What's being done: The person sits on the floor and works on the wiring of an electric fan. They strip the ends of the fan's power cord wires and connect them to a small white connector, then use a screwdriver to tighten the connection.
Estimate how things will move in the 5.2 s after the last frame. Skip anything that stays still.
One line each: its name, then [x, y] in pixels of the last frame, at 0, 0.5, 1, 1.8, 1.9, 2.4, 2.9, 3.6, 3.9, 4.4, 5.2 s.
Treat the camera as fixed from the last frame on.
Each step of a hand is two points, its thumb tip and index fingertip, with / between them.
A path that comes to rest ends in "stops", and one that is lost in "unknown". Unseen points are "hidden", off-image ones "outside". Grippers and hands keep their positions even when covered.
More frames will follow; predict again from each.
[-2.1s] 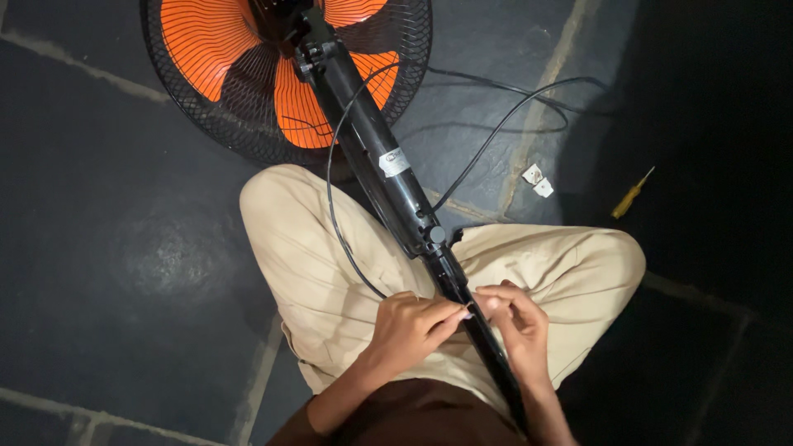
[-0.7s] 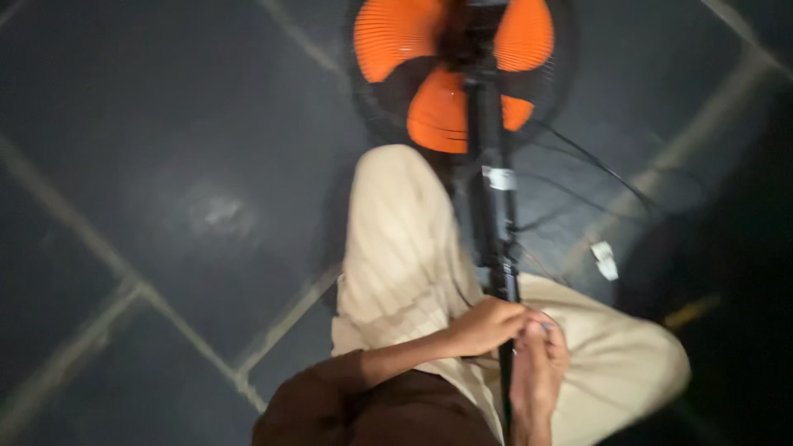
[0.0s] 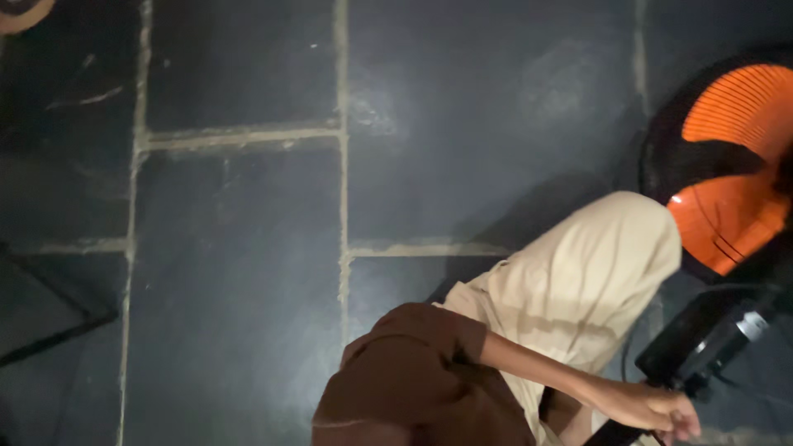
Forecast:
black fan power cord: [629, 341] [649, 331] [735, 284] outside outside outside outside outside outside outside [784, 266]
small metal plug pin: hidden hidden hidden hidden hidden outside outside outside outside [694, 440] [679, 440]
left hand: [693, 434]/[703, 436] [697, 437]/[713, 443] [730, 438]/[765, 442] [735, 435]/outside [739, 439]/outside outside outside outside [691, 445]/outside [694, 441]/outside [680, 442]/outside

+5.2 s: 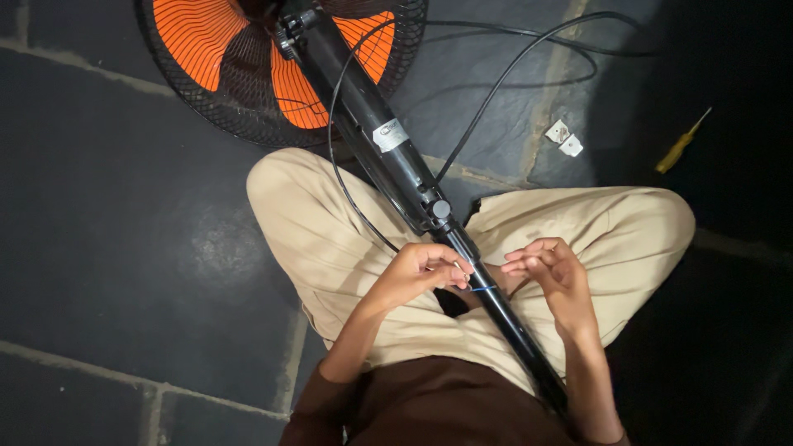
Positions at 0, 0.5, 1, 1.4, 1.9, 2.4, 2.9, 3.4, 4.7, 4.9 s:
black fan power cord: [331, 134] [319, 103] [314, 128] [317, 114] [335, 88] [343, 95] [349, 104] [353, 110] stops
small metal plug pin: [460, 269] hidden hidden hidden [430, 232] [447, 251] [464, 270] [468, 276] [463, 292] [464, 294]
left hand: [460, 270]/[467, 270] [452, 231]/[458, 221] [472, 216]/[473, 210] [454, 217]/[458, 210] [440, 239]/[442, 235] [492, 285]/[487, 283] [473, 276]/[478, 270] [461, 273]/[472, 272] [465, 291]/[469, 291] [466, 295]/[468, 295]
right hand: [527, 261]/[527, 251] [525, 254]/[523, 252] [327, 276]/[297, 261] [529, 204]/[528, 195] [519, 251]/[511, 244] [540, 308]/[539, 313] [510, 285]/[505, 288] [515, 294]/[508, 294] [492, 313]/[497, 302] [493, 318]/[499, 305]

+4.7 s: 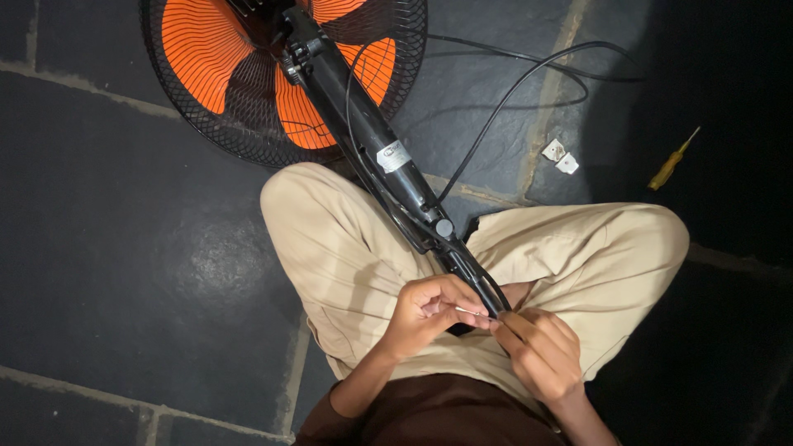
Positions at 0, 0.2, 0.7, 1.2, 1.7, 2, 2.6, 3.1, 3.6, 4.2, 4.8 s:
small metal plug pin: [466, 311] [467, 314] [467, 322] [465, 326] [465, 333] [467, 337] [473, 340] [473, 342] [471, 334] stops
left hand: [468, 310]/[472, 311] [468, 315]/[471, 315] [472, 324]/[470, 317] [466, 327]/[463, 324] [463, 333]/[460, 326] [466, 337]/[459, 330] [466, 337]/[458, 334] [464, 335]/[458, 333] stops
right hand: [495, 334]/[500, 323] [497, 339]/[502, 326] [498, 342]/[499, 328] [526, 336]/[522, 341] [523, 342]/[519, 331] [493, 352]/[496, 337] [492, 361]/[493, 338] [495, 358]/[491, 339] [497, 345]/[489, 334] [493, 338]/[499, 326] [502, 354]/[486, 338]

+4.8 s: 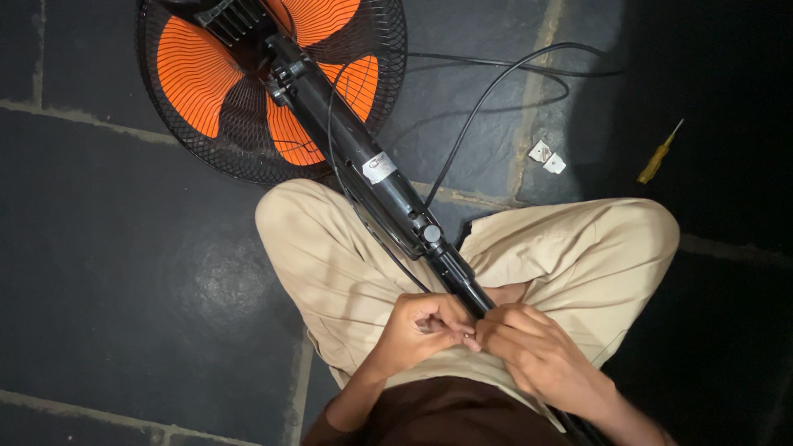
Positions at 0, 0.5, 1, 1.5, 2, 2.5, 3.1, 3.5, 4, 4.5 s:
small metal plug pin: [467, 334] [470, 328] [469, 327] [472, 326] [472, 326] [473, 325] [467, 317] [471, 321] [470, 322] [463, 325]
right hand: [499, 355]/[482, 340] [501, 336]/[492, 328] [491, 339]/[486, 325] [490, 339]/[492, 325] [491, 335]/[490, 322] [490, 334]/[495, 321] [494, 333]/[517, 310] [501, 327]/[509, 310] [500, 325]/[500, 316] [496, 321]/[486, 323]

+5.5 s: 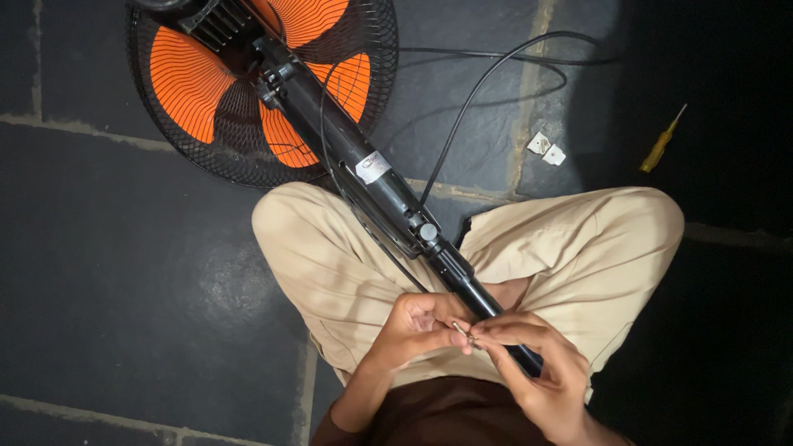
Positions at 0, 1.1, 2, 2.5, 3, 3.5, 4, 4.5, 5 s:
small metal plug pin: [461, 330] [460, 329] [467, 323] [468, 326] [454, 303] [457, 304] [462, 310] [460, 305] [450, 296]
left hand: [461, 339]/[455, 334] [458, 335]/[449, 333] [464, 330]/[455, 324] [461, 325]/[457, 328] [455, 312]/[443, 307] [459, 316]/[449, 311] [465, 319]/[453, 317] [460, 315]/[450, 311] [449, 298]/[447, 296]
right hand: [484, 342]/[496, 334] [481, 342]/[504, 336] [497, 323]/[498, 309] [482, 337]/[483, 333] [479, 323]/[485, 306] [475, 325]/[476, 310] [470, 317]/[477, 319] [488, 325]/[477, 306] [460, 322]/[474, 296]

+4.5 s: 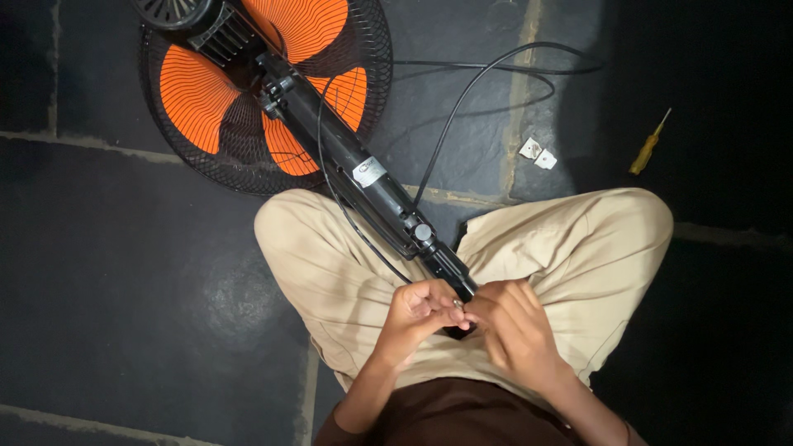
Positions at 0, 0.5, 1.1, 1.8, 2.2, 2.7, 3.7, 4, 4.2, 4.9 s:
small metal plug pin: [457, 304] [447, 295] [445, 299] [445, 309] [448, 314] [444, 310] [443, 290] [439, 294] [438, 294] [432, 295]
left hand: [458, 314]/[448, 310] [446, 298]/[445, 296] [437, 299]/[442, 292] [436, 302]/[444, 303] [439, 307]/[446, 311] [449, 310]/[448, 312] [430, 286]/[437, 291] [430, 288]/[435, 295] [429, 287]/[434, 296] [430, 295]/[430, 299]
right hand: [484, 322]/[472, 302] [457, 320]/[470, 294] [455, 315]/[463, 306] [460, 322]/[463, 311] [461, 325]/[463, 315] [462, 326]/[466, 316] [485, 297]/[467, 283] [452, 297]/[440, 286] [455, 302]/[444, 291] [446, 310]/[451, 299]

